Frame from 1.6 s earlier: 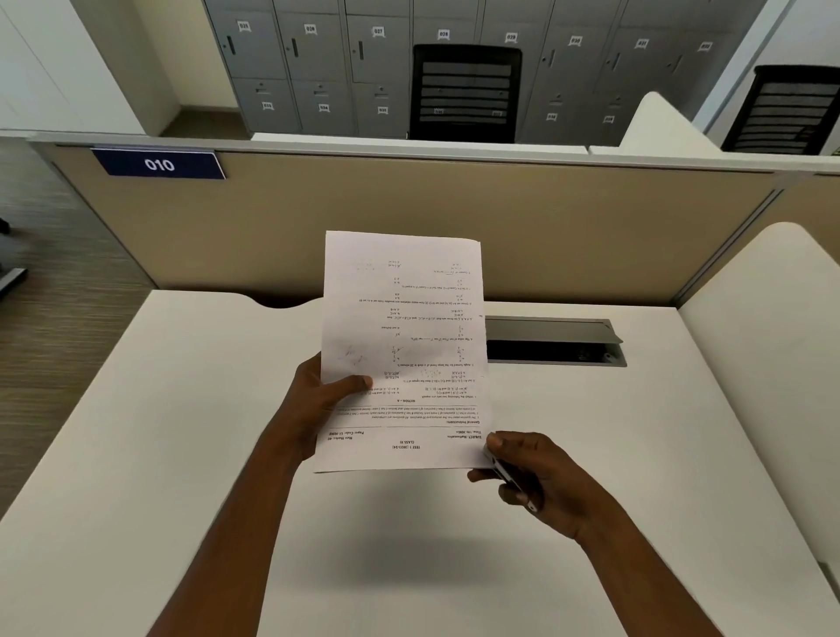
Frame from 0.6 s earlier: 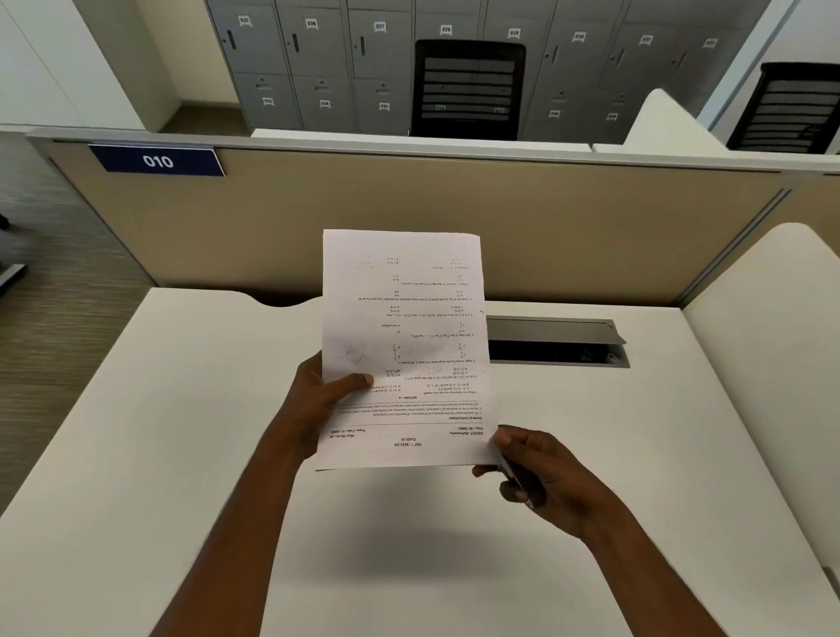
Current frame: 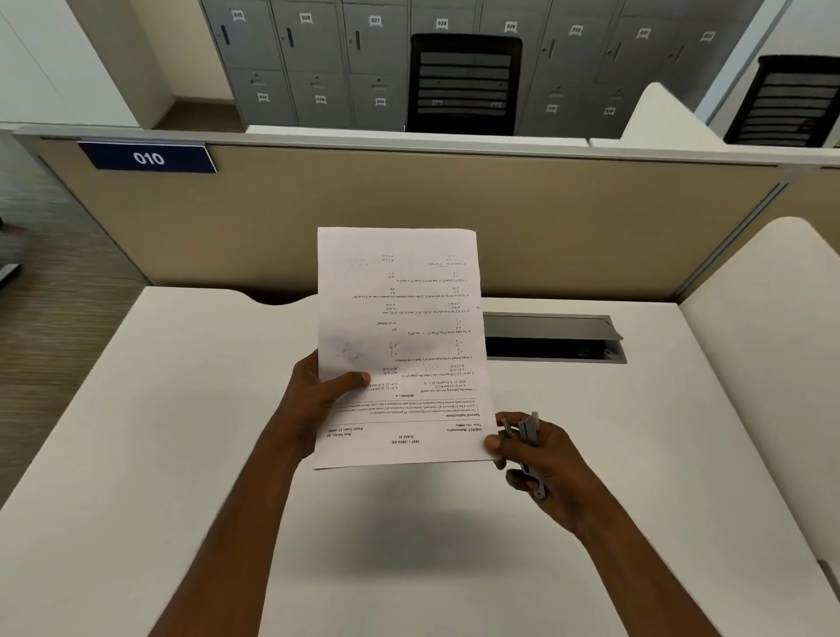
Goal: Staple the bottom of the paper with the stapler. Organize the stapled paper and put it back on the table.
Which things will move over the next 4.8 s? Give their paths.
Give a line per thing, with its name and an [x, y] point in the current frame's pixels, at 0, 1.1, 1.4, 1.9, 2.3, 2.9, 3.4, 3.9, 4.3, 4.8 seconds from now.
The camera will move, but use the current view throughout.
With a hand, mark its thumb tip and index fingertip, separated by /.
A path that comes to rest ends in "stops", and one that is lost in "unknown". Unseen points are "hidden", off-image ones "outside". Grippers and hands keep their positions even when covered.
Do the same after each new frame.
stapled printed paper sheets: [402, 347] [410, 357] [414, 355] [418, 348] [426, 334] [461, 377] [486, 415] [472, 371] [447, 386] [443, 389]
small silver stapler: [530, 454] [532, 471] [532, 478] [533, 493] stops
left hand: [369, 380]/[367, 356] [381, 390]/[376, 367] [384, 388]/[381, 365] [393, 384]/[384, 360] [391, 371]/[388, 346] [480, 366]/[467, 294] [464, 370]/[479, 350] [391, 338]/[398, 321] [344, 311]/[353, 299] [342, 296]/[349, 296]
right hand: [485, 447]/[489, 424] [517, 472]/[526, 472] [519, 477]/[535, 486] [512, 444]/[533, 446] [500, 405]/[490, 391] [506, 367]/[496, 362] [518, 363]/[526, 353] [540, 379]/[531, 348] [504, 385]/[499, 363] [493, 386]/[489, 369]

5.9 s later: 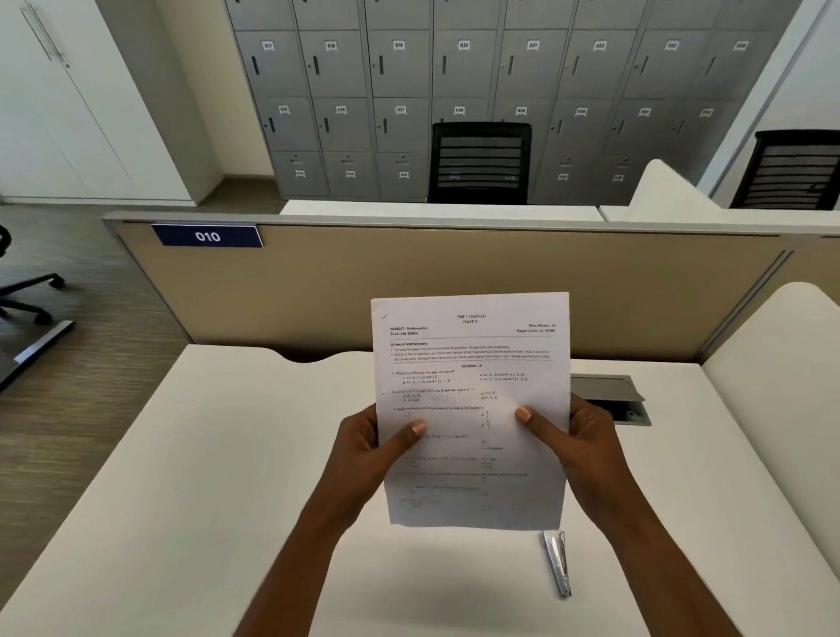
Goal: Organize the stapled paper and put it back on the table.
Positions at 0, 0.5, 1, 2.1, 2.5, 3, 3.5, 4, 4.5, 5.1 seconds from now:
stapled printed paper sheets: [472, 414] [473, 439] [471, 467] [469, 504] [468, 502] stops
small silver stapler: [556, 563] [556, 563] [556, 563] [556, 563] [556, 563] [556, 563] [552, 547] [541, 514] stops
left hand: [418, 424]/[423, 403] [424, 443]/[423, 422] [432, 475]/[427, 454] [456, 556]/[411, 509] [452, 590]/[417, 511] [451, 577]/[423, 516] [464, 565]/[434, 500] [462, 555]/[444, 503] stops
right hand: [525, 412]/[520, 396] [520, 429]/[522, 412] [516, 481]/[517, 472] [485, 561]/[529, 495] [503, 587]/[511, 513] [516, 572]/[514, 520] [534, 547]/[566, 533] [538, 505]/[552, 514] [540, 534]/[551, 540] [542, 531]/[554, 537]

